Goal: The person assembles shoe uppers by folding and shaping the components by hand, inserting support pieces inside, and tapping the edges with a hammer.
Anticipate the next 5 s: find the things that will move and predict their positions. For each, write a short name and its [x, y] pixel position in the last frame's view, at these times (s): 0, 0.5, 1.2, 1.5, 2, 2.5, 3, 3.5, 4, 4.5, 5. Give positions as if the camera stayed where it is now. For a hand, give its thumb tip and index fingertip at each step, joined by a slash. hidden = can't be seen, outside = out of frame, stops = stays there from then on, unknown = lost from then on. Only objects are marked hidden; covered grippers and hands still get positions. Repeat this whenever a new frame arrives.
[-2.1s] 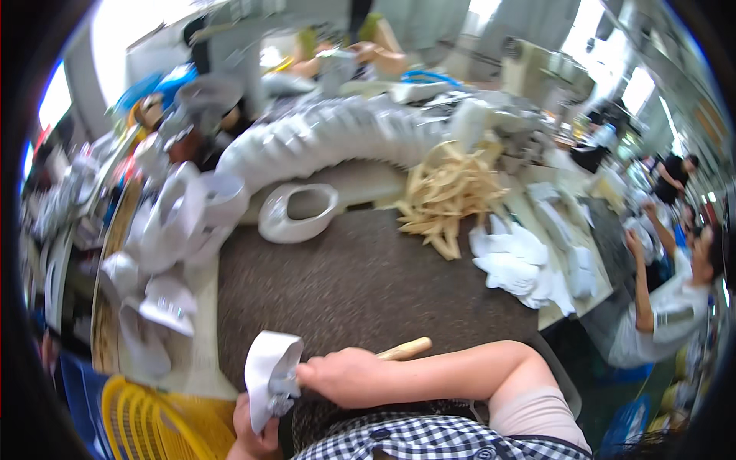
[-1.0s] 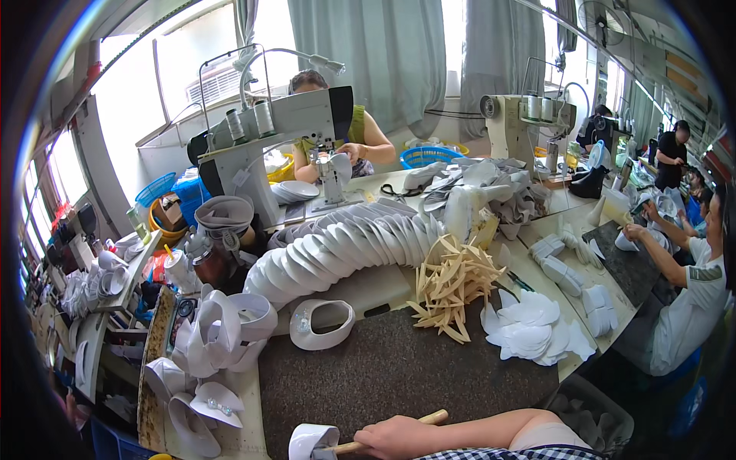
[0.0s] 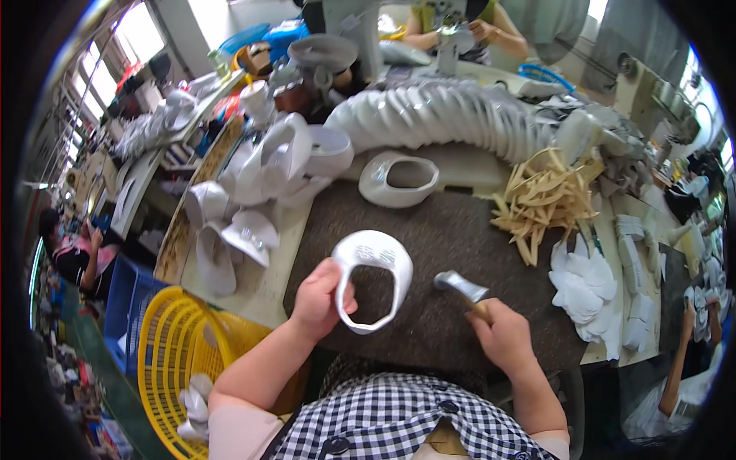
wooden-handled hammer: [483, 313] [479, 323] [401, 326] [389, 329] [407, 355] [412, 324] [449, 313] [468, 307] [484, 284] [471, 283] [448, 280]
white shoe upper with bow: [373, 279] [384, 328] [362, 334] [361, 337] [365, 339] [351, 338] [357, 332] [367, 308] [353, 269] [380, 216] [379, 176]
left hand: [335, 270]/[345, 273] [373, 322]/[381, 300] [354, 321]/[353, 311] [353, 322]/[356, 310] [355, 321]/[360, 311] [302, 337]/[312, 339] [338, 345]/[351, 338] [333, 285]/[348, 295] [323, 273]/[334, 268] [334, 280]/[334, 273] [355, 305]/[356, 300]
right hand: [469, 317]/[477, 312] [473, 326]/[480, 316] [418, 338]/[429, 330] [414, 341]/[424, 332] [425, 357]/[433, 348] [431, 338]/[435, 324] [463, 314]/[468, 305] [476, 308]/[484, 303] [492, 286]/[502, 273] [428, 261]/[429, 253] [420, 200]/[414, 183]

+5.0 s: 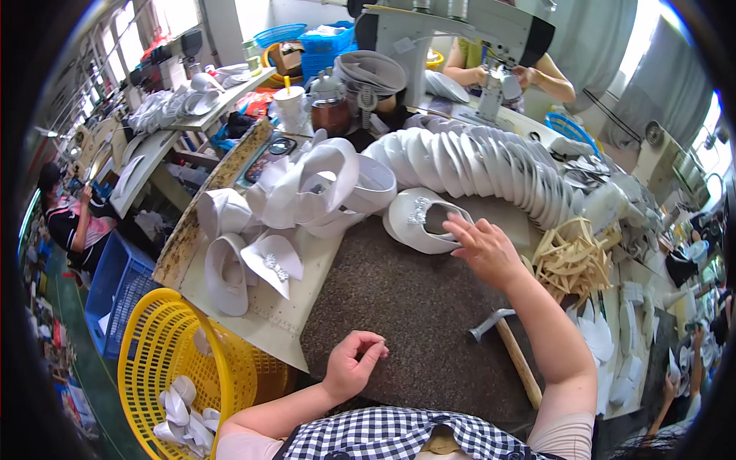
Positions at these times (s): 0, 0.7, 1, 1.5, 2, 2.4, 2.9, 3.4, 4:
white shoe upper with bow: [327, 178] [327, 178] [327, 178] [393, 249] [411, 307] [409, 317] [398, 310] [382, 305] [385, 299]
white shoe upper: [281, 193] [297, 188] [299, 192] [278, 214] [323, 222] stops
left hand: [379, 346]/[380, 342] [296, 161]/[275, 155] [286, 191]/[281, 186] [255, 195]/[254, 197] [379, 307]/[403, 279] [396, 328]/[410, 313] [342, 314]/[357, 307] [390, 371]/[400, 349] [425, 357]/[438, 353]
right hand: [459, 250]/[457, 233] [419, 287]/[418, 260] [387, 208]/[391, 188] [430, 248]/[421, 244] [443, 333]/[427, 323] [438, 349]/[425, 335] [423, 348]/[415, 333] [560, 354]/[561, 347] [582, 343]/[582, 343]

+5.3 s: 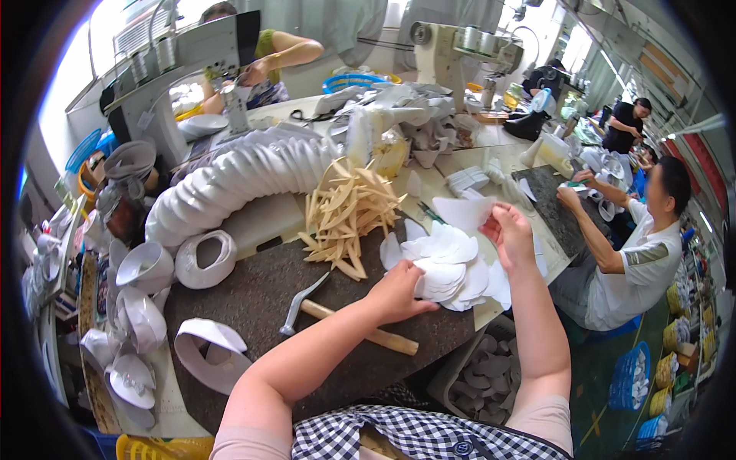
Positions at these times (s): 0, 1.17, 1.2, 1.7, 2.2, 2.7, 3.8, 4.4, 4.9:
white shoe upper with bow: [213, 354] [227, 345] [228, 345] [230, 346] [230, 346] [230, 349] [244, 323] [233, 368] [226, 328]
flat white support piece: [463, 213] [246, 370] [246, 370] [249, 373] [249, 372] [247, 373] hidden hidden hidden
left hand: [426, 305]/[419, 271] [242, 381]/[226, 369] [242, 379]/[226, 368] [239, 377]/[224, 370] [239, 376]/[225, 370] [226, 388]/[211, 376] [234, 397]/[214, 376] [201, 357]/[209, 352] [259, 398]/[238, 372]
right hand: [496, 208]/[492, 204] [259, 356]/[253, 348] [259, 358]/[253, 349] [262, 362]/[256, 353] [261, 362]/[256, 353] [260, 362]/[254, 354] [259, 345]/[256, 335] [272, 359]/[257, 352] [254, 383]/[247, 371]

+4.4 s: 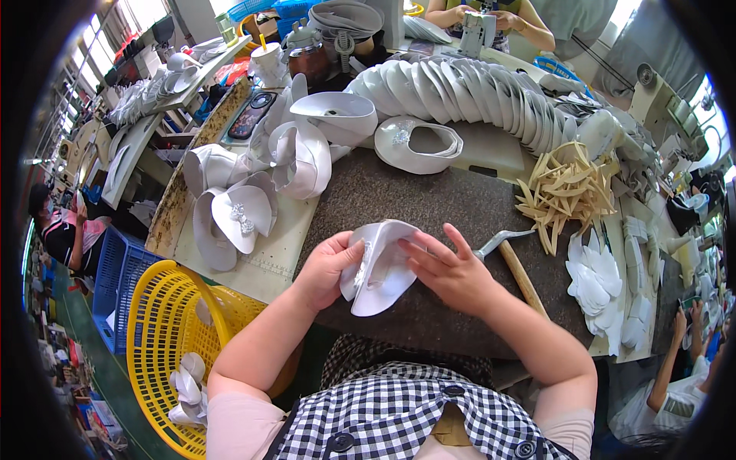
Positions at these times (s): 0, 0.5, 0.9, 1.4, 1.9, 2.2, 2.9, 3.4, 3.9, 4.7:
white shoe upper with bow: [379, 266] [403, 223] [408, 233] [395, 236] [389, 248] [395, 258] [408, 259] [404, 262] [406, 261] [420, 277]
tan support strip: hidden hidden hidden [539, 217] [416, 287] [378, 276] [387, 282] [387, 283] [387, 284] hidden
left hand: [351, 238]/[361, 236] [391, 310]/[397, 274] [385, 293]/[386, 284] [382, 296]/[382, 295] [385, 317]/[394, 296] [384, 322]/[387, 305] [390, 327]/[394, 308] [387, 330]/[390, 308] [390, 328]/[390, 306] [397, 330]/[397, 306]
right hand: [426, 279]/[420, 264] [390, 292]/[391, 277] [423, 288]/[416, 271] [541, 214]/[541, 209] [441, 292]/[438, 273] [402, 294]/[400, 280] [399, 288]/[403, 279] [402, 296]/[403, 280] [404, 293]/[403, 279] [415, 306]/[412, 283]

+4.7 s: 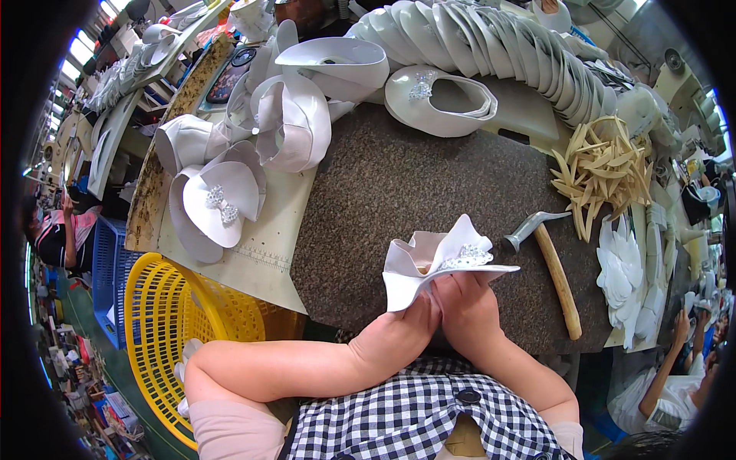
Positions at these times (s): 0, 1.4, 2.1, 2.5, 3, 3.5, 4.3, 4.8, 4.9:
white shoe upper with bow: [443, 260] [396, 247] [397, 253] [415, 198] [454, 212] [470, 217] [482, 217] [446, 216] [450, 218]
left hand: [416, 321]/[416, 294] [383, 327]/[382, 300] [389, 324]/[388, 294] [365, 308]/[364, 282] [432, 192]/[431, 198] [464, 215]/[462, 212] [455, 273]/[451, 245] [418, 288]/[419, 275] [418, 293]/[420, 281]
right hand: [436, 294]/[434, 269] [406, 290]/[398, 270] [411, 308]/[402, 278] [418, 280]/[412, 252] [453, 265]/[450, 237] [467, 278]/[459, 243] [474, 278]/[465, 250] [447, 292]/[441, 260] [450, 295]/[443, 258]

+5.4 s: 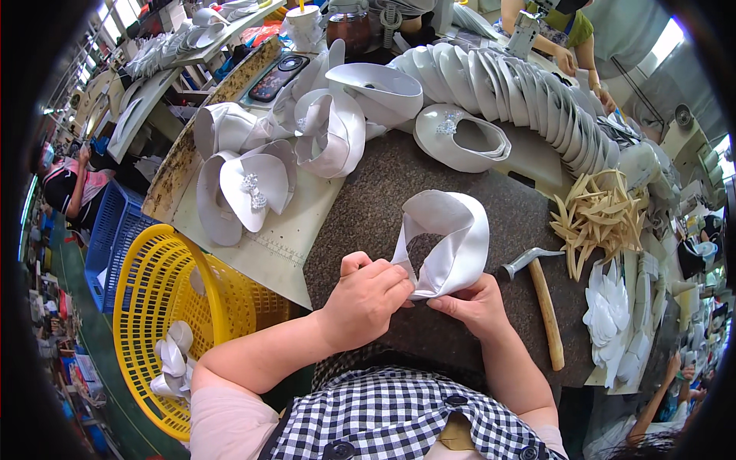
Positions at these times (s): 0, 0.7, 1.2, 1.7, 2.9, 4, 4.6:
white shoe upper with bow: [443, 244] [429, 248] [448, 244] [442, 249] [436, 259] [409, 246] [456, 237]
left hand: [406, 300]/[408, 292] [397, 283]/[407, 265] [420, 269]/[422, 252] [411, 289]/[414, 279] [411, 305]/[409, 295] [396, 241]/[418, 254] [447, 243]/[445, 241]
right hand: [431, 307]/[430, 284] [420, 303]/[416, 288] [430, 287]/[426, 275] [434, 290]/[426, 277] [430, 289]/[431, 270] [401, 316]/[420, 281] [441, 292]/[440, 268]

